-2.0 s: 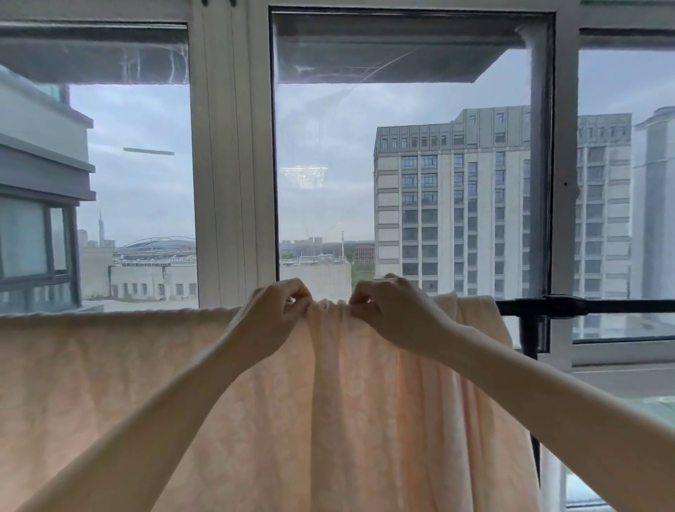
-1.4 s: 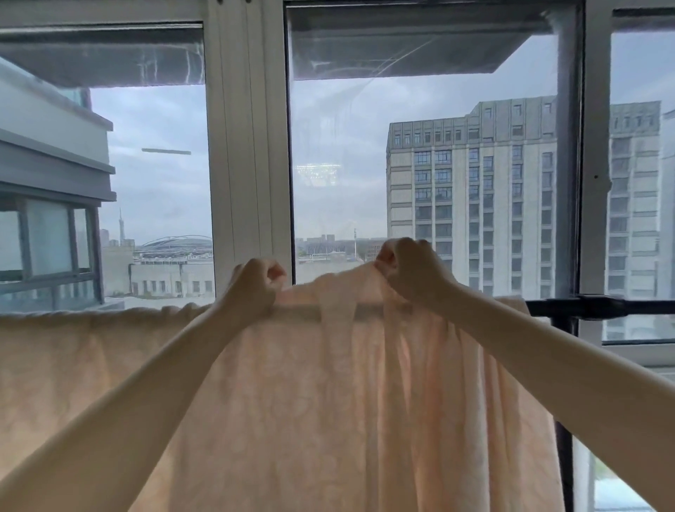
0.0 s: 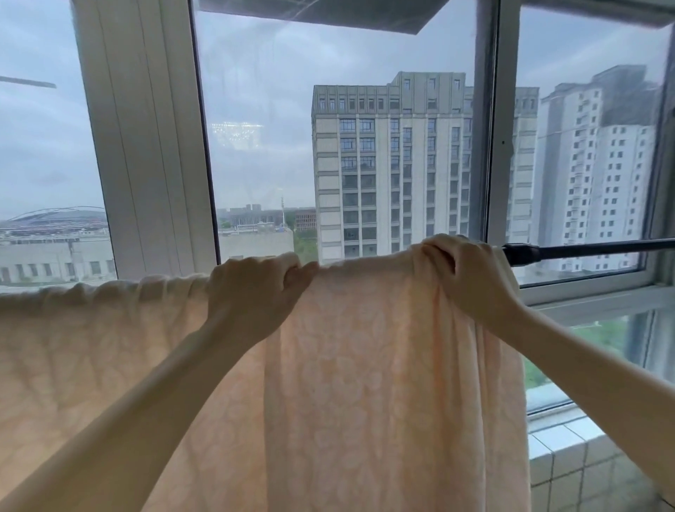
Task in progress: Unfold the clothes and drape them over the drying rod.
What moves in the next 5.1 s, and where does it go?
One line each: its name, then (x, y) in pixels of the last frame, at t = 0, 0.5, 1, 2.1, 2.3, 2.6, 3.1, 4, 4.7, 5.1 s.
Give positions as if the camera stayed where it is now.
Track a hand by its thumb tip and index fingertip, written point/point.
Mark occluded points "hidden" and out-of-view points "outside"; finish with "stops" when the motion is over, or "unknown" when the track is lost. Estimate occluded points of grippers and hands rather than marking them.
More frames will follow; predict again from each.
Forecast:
peach leaf-patterned sheet with navy trim: (269, 391) (289, 404) (387, 417) (346, 392) (308, 379) (291, 372) (248, 377) (297, 368) (310, 372) (332, 348)
left hand: (315, 260)/(281, 289) (314, 267)/(297, 281) (445, 266)/(421, 258) (475, 245)/(480, 265) (431, 230)/(440, 250) (403, 229)/(416, 243) (391, 235)/(380, 233) (439, 261)/(439, 250) (453, 245)/(454, 251) (495, 210)/(497, 213)
right hand: (426, 244)/(419, 250) (432, 253)/(423, 257) (496, 272)/(478, 253) (472, 231)/(473, 235) (452, 232)/(452, 248) (453, 243)/(447, 248) (422, 251)/(421, 262) (434, 233)/(434, 233) (435, 245)/(434, 245) (481, 206)/(478, 212)

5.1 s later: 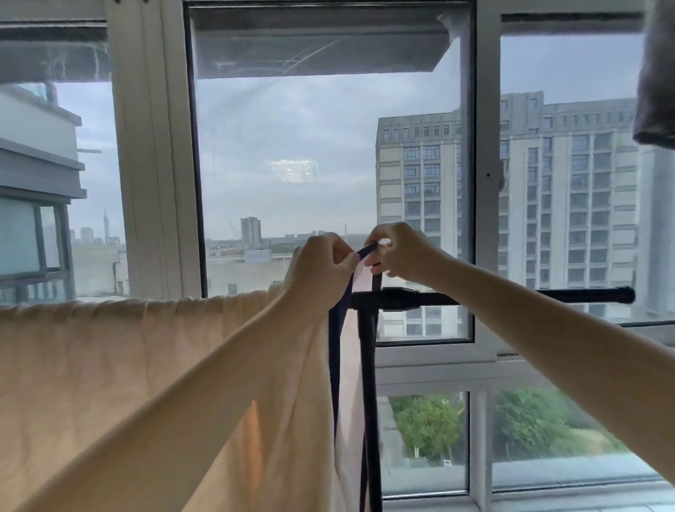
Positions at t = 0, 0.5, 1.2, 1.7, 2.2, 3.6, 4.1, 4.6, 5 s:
peach leaf-patterned sheet with navy trim: (163, 369) (290, 362) (362, 364) (373, 395) (316, 412) (302, 433) (297, 433) (304, 423) (301, 416)
left hand: (357, 253)/(356, 256) (485, 301)/(484, 305) (573, 315)/(584, 323) (455, 290)/(463, 289) (318, 297)/(322, 297) (313, 301)/(311, 299) (295, 281)/(299, 287) (317, 278)/(322, 284) (312, 278)/(318, 285)
right hand: (373, 247)/(364, 253) (495, 268)/(483, 278) (606, 269)/(583, 277) (564, 277)/(541, 280) (378, 288)/(376, 290) (365, 280)/(364, 282) (367, 285)/(363, 284) (386, 287)/(377, 284) (357, 299)/(362, 291)

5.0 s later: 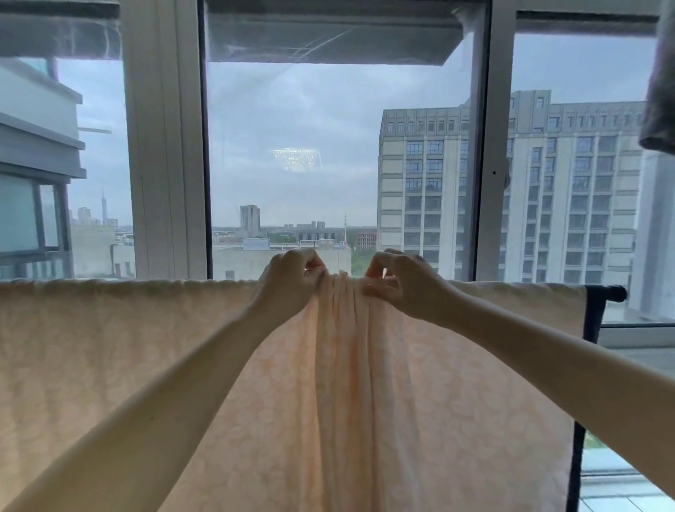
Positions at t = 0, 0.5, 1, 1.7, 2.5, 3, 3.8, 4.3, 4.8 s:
peach leaf-patterned sheet with navy trim: (306, 396) (314, 384) (330, 393) (341, 386) (330, 395) (336, 392) (407, 397) (448, 409) (446, 416)
left hand: (320, 266)/(325, 272) (327, 239)/(331, 245) (378, 277)/(374, 285) (341, 263)/(332, 276) (330, 287)/(335, 285) (308, 268)/(299, 285) (487, 285)/(479, 282) (463, 271)/(465, 284) (492, 283)/(497, 287)
right hand: (363, 287)/(369, 280) (394, 238)/(404, 242) (436, 284)/(433, 280) (523, 269)/(521, 269) (427, 273)/(425, 278) (495, 269)/(494, 279) (556, 285)/(543, 281) (579, 274)/(574, 280) (545, 281)/(541, 282)

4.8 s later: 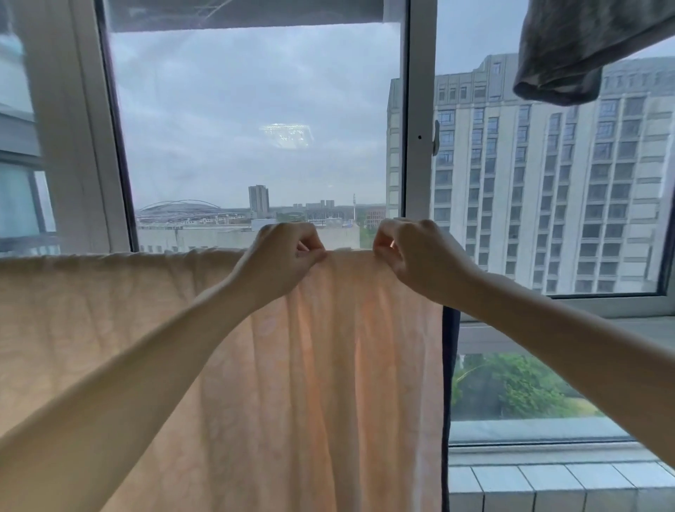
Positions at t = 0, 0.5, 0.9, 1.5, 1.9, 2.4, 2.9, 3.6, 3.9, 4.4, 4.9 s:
peach leaf-patterned sheet with navy trim: (243, 385) (242, 383) (245, 386) (268, 427) (286, 397) (282, 400) (269, 412) (275, 439) stops
left hand: (324, 250)/(323, 255) (325, 255)/(320, 249) (317, 244)/(319, 250) (373, 277)/(383, 268) (477, 354)/(442, 349) (410, 400)/(403, 395) outside outside outside outside outside
right hand: (377, 247)/(377, 249) (376, 251)/(377, 249) (397, 237)/(394, 239) (444, 238)/(436, 229) (450, 325)/(446, 322) (440, 396)/(436, 408) outside outside outside (436, 472)/(441, 496) outside

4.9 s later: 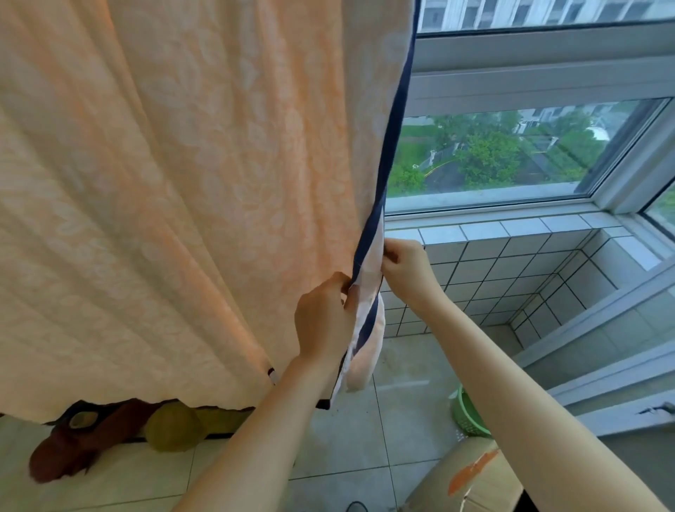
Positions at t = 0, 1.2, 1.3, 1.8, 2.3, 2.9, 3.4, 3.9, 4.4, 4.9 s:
peach leaf-patterned sheet with navy trim: (195, 201) (202, 197) (198, 196) (152, 166) outside outside outside outside outside outside
left hand: (360, 281)/(356, 290) (374, 318)/(363, 334) (375, 315)/(365, 329) (313, 213)/(304, 199) outside outside outside outside outside outside
right hand: (381, 257)/(383, 269) (387, 220)/(394, 243) (385, 224)/(394, 244) (404, 163)/(404, 116) outside outside outside outside outside outside

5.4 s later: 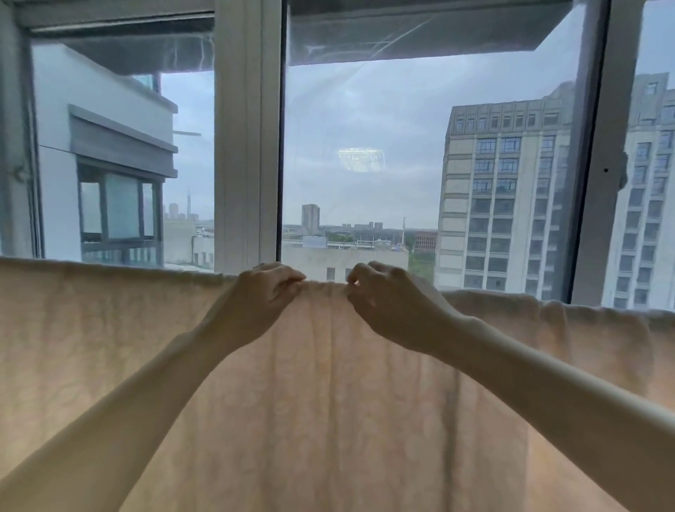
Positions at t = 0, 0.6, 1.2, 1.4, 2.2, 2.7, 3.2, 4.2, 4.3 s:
peach leaf-patterned sheet with navy trim: (327, 396) (208, 390) (156, 382) (163, 394) (159, 381) (135, 377) (55, 373) (52, 350) (59, 345)
left hand: (299, 282)/(306, 276) (178, 272)/(185, 275) (119, 238)/(120, 245) (123, 259)/(123, 266) (92, 249)/(97, 258) (57, 254)/(64, 262) (0, 262)/(19, 256) outside outside
right hand: (348, 283)/(349, 281) (233, 282)/(243, 264) (205, 228)/(214, 233) (191, 256)/(198, 259) (138, 273)/(161, 273) (120, 264)/(133, 262) (19, 267)/(44, 258) (11, 240)/(5, 242) (5, 249)/(8, 252)

